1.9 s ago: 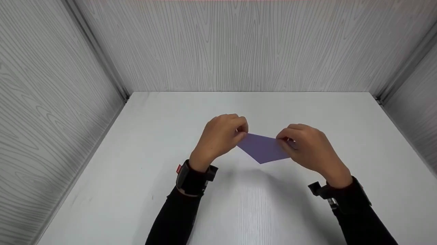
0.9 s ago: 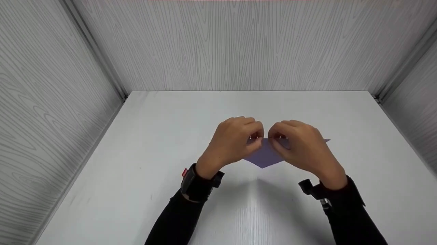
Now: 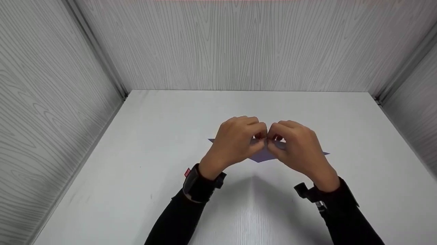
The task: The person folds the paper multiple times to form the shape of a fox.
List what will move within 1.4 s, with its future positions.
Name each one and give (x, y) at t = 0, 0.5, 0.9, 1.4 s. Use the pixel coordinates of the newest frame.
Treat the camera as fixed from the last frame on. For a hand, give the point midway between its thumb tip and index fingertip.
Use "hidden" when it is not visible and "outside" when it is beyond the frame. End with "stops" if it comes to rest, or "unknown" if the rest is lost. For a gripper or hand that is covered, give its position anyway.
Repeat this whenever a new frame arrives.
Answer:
right hand: (271, 138) (272, 139) (281, 138) (289, 134)

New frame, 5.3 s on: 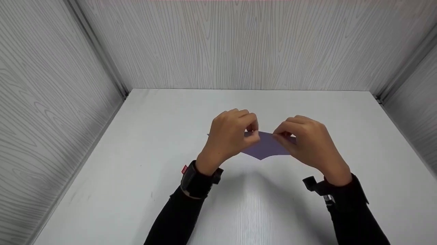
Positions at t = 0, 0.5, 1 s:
left hand: (248, 128) (242, 126) (235, 124)

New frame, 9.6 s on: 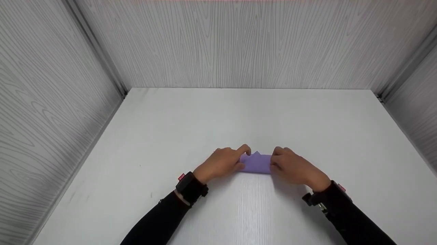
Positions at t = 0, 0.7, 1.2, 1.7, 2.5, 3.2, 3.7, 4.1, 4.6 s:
right hand: (271, 165) (270, 165) (271, 165) (270, 164) (269, 163) (269, 163) (269, 163) (269, 162) (264, 159)

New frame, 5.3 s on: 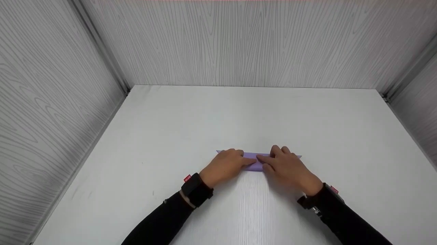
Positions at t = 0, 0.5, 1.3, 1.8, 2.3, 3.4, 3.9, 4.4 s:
left hand: (247, 160) (249, 166) (247, 167) (248, 167) (250, 169) (249, 171) (248, 169) (242, 169)

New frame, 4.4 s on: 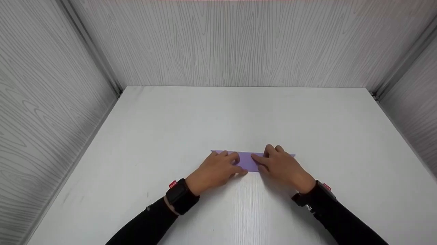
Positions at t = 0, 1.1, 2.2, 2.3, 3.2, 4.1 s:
left hand: (237, 168) (220, 169) (242, 160) stops

